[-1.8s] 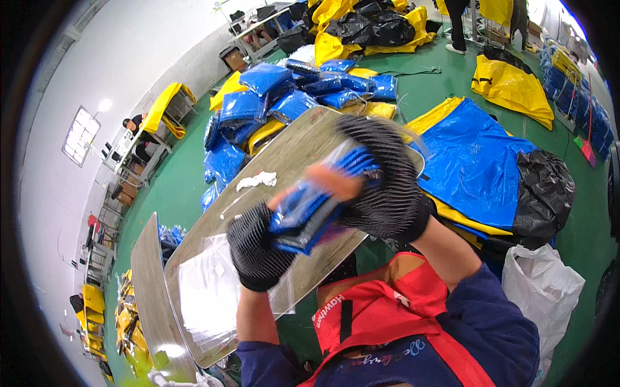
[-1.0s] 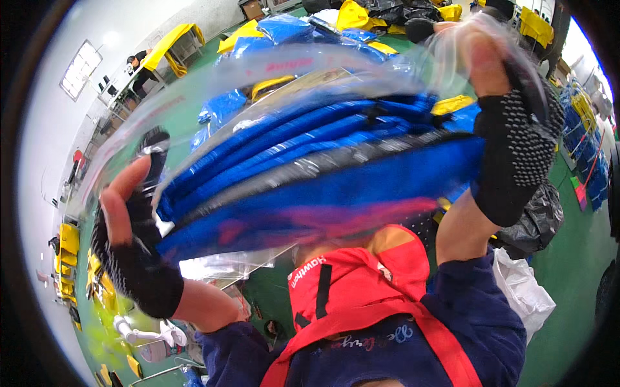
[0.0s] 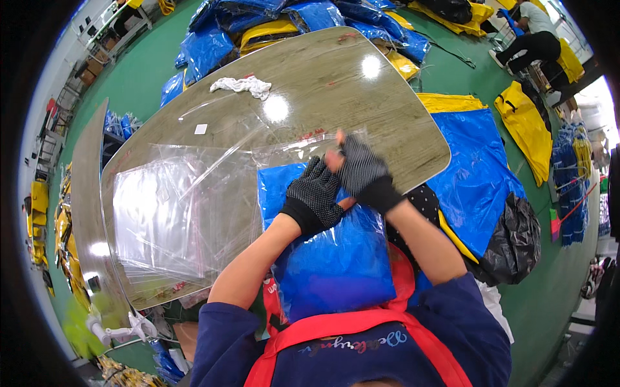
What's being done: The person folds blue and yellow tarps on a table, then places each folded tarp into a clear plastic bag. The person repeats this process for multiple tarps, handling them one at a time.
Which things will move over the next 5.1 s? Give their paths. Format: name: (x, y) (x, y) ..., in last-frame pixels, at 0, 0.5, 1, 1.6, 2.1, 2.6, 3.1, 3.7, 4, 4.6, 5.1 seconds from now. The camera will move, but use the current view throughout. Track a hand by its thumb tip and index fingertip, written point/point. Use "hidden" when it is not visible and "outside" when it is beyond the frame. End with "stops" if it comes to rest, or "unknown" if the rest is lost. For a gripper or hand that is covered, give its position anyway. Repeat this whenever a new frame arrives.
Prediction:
folded blue tarp in clear bag: (327, 240) (333, 232) (336, 229) (322, 218) (314, 216) (311, 230) (331, 238) outside outside stops
blue tarp with black end: (473, 176) (473, 176) (473, 176) (473, 176) (473, 176) (473, 176) (473, 176) (473, 183) (513, 142) (323, 205) (269, 204)
left hand: (351, 201)/(345, 163) (259, 151)/(250, 153) (266, 149)/(273, 149) (223, 149)/(234, 148) (201, 176)/(217, 166) (219, 225)/(243, 208) (344, 234)/(313, 197) (235, 66)/(228, 49) (323, 121)/(326, 120) (137, 151)/(166, 148) (112, 203)/(103, 200)
right hand: (331, 152)/(349, 129) (319, 146)/(321, 140) (272, 147)/(278, 144) (391, 60)/(392, 66) (412, 121)/(386, 124) (389, 187)/(383, 183) (385, 208)/(385, 172) (411, 167)/(416, 162) (507, 120)/(500, 118) (248, 355)/(229, 345) (352, 203)/(349, 179)

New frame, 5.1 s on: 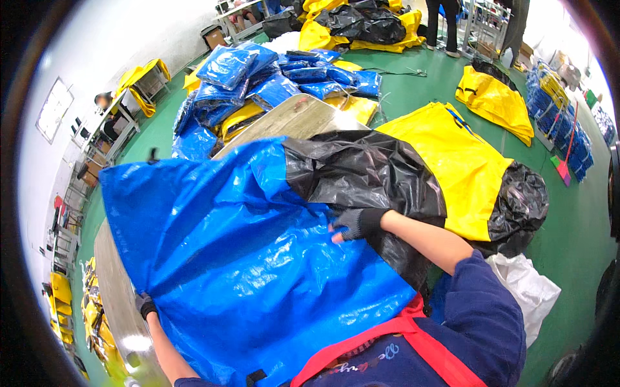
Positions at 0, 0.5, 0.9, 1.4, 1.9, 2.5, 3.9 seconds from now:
blue tarp with black end: (276, 256) (281, 225) (291, 207) (257, 212) (271, 201) (282, 204) (277, 234)
left hand: (144, 285)/(135, 283) (316, 218)/(281, 190) (321, 229)/(301, 197) (327, 229)/(308, 199) (324, 226)/(308, 200) (324, 224)/(309, 197) (313, 236)/(296, 215)
right hand: (336, 232)/(330, 215) (342, 146)/(348, 139) (353, 88)/(364, 83) (245, 168)/(248, 165) (322, 194)/(313, 183) (373, 88)/(376, 74) (293, 188)/(276, 181)

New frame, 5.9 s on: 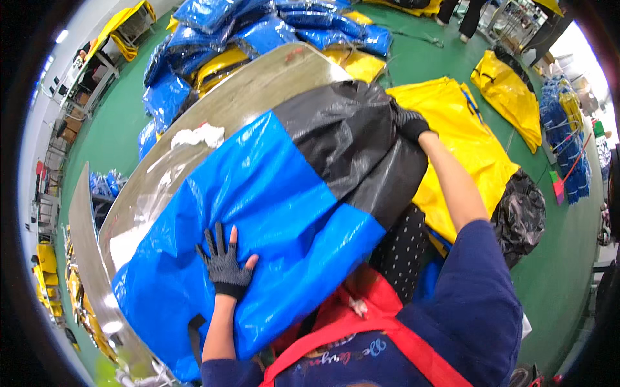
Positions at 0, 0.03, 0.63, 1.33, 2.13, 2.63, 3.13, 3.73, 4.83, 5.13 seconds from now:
blue tarp with black end: (271, 218) (270, 221) (262, 248) (278, 235) (252, 234) (210, 259) (227, 261) (235, 266) (259, 250) (271, 234)
left hand: (258, 259)/(234, 230) (257, 258)/(234, 230) (180, 311)/(163, 301) (283, 214)/(282, 193) (209, 293)/(211, 274) (140, 338)/(140, 332) (147, 308)/(138, 309) (144, 317)/(151, 316) (146, 296)/(145, 303) (281, 241)/(265, 203)
right hand: (386, 109)/(388, 96) (386, 110)/(387, 99) (373, 134)/(373, 102) (377, 242)/(366, 237) (319, 141)/(326, 134) (334, 122)/(349, 115) (324, 146)/(336, 139) (377, 182)/(364, 133) (336, 150)/(357, 144) (329, 156)/(348, 148)

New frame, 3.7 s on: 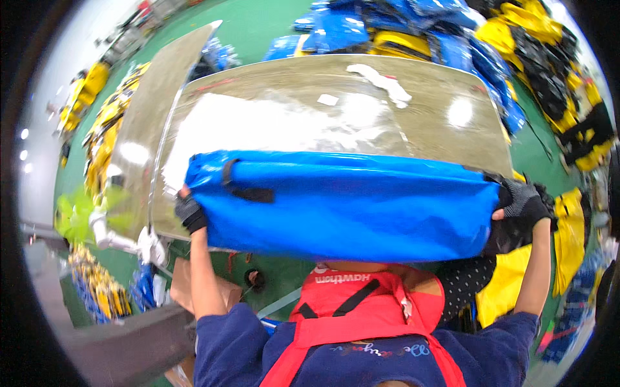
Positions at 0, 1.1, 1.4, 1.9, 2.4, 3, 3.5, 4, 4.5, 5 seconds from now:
blue tarp with black end: (354, 205) (369, 206) (394, 202) (415, 203) (410, 194) (357, 187) (333, 193) (333, 189) (317, 186) (307, 186)
left hand: (184, 184)/(189, 188) (202, 167)/(190, 172) (413, 214)/(421, 176) (423, 220)/(428, 181) (460, 221)/(466, 182) (417, 221)/(425, 202) (350, 220)/(356, 192) (344, 196)/(346, 159) (331, 180)/(328, 152) (200, 191)/(188, 187)
right hand: (495, 222)/(502, 183) (472, 178)/(482, 185) (467, 179)/(476, 183) (504, 188)/(509, 193) (528, 203)/(536, 201) (436, 209)/(440, 190) (359, 219)/(349, 199) (357, 218)/(368, 177) (324, 224)/(331, 176) (310, 208)/(314, 171)

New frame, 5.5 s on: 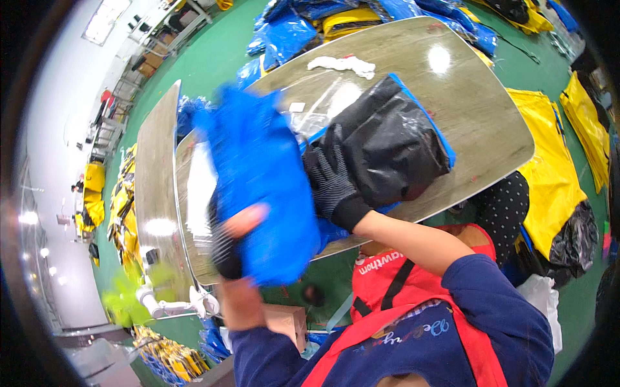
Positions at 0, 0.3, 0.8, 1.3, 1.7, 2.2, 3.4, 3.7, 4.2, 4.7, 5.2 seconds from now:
blue tarp with black end: (315, 174) (373, 141) (373, 147) (399, 177) (404, 191) (447, 191) (463, 174) (462, 170) (458, 217) (384, 245) (385, 242)
clear plastic bag: hidden hidden hidden hidden (271, 175) (271, 175) (271, 175) (339, 161) (330, 165) (320, 149) (341, 133)
left hand: (253, 202)/(242, 158) (425, 124)/(405, 106) (417, 147)/(409, 118) (420, 136)/(421, 110) (437, 141)/(434, 114) (360, 99)/(384, 86) (367, 68)/(366, 62) (359, 183)/(356, 156) (357, 165)/(358, 151) (371, 203)/(362, 168) (363, 207)/(344, 173)
right hand: (304, 180)/(305, 150) (318, 188)/(317, 161) (426, 150)/(432, 119) (449, 190)/(447, 165) (467, 190)/(461, 177) (513, 193)/(521, 175) (505, 203)/(505, 182) (505, 202)/(510, 174) (506, 236)/(504, 205) (448, 154)/(445, 161) (398, 115)/(393, 118)

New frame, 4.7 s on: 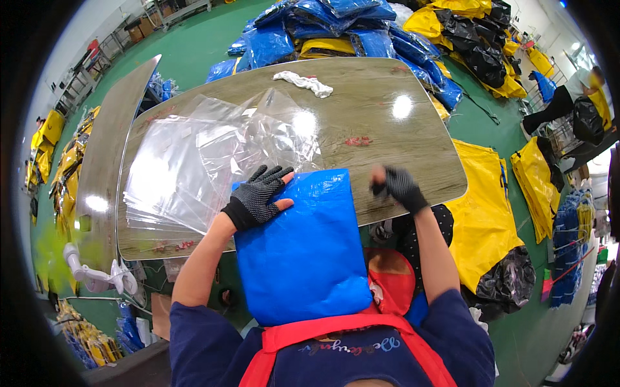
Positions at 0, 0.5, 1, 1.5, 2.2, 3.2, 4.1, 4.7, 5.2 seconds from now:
blue tarp with black end: (300, 247) (302, 244) (305, 246) (308, 245) (300, 242) (322, 247) (316, 250) (322, 246) (322, 245)
clear plastic bag: (260, 147) (281, 135) (289, 139) (290, 137) (279, 140) (310, 169) (317, 181) (316, 191) (313, 183)
left hand: (294, 204)/(292, 173) (287, 208)/(276, 174) (286, 211)/(274, 182) (289, 210)/(275, 182) (283, 217)/(270, 189) (284, 252)/(282, 255) (274, 243)/(275, 234) (271, 268)/(251, 240) (283, 239)/(268, 210)
right hand: (374, 174)/(371, 182) (335, 134)/(331, 137) (333, 176)/(339, 184) (354, 191)/(357, 196) (342, 195)/(339, 213) (360, 251)/(362, 249) (353, 234)/(353, 217) (369, 250)/(383, 215) (349, 198)/(345, 192)

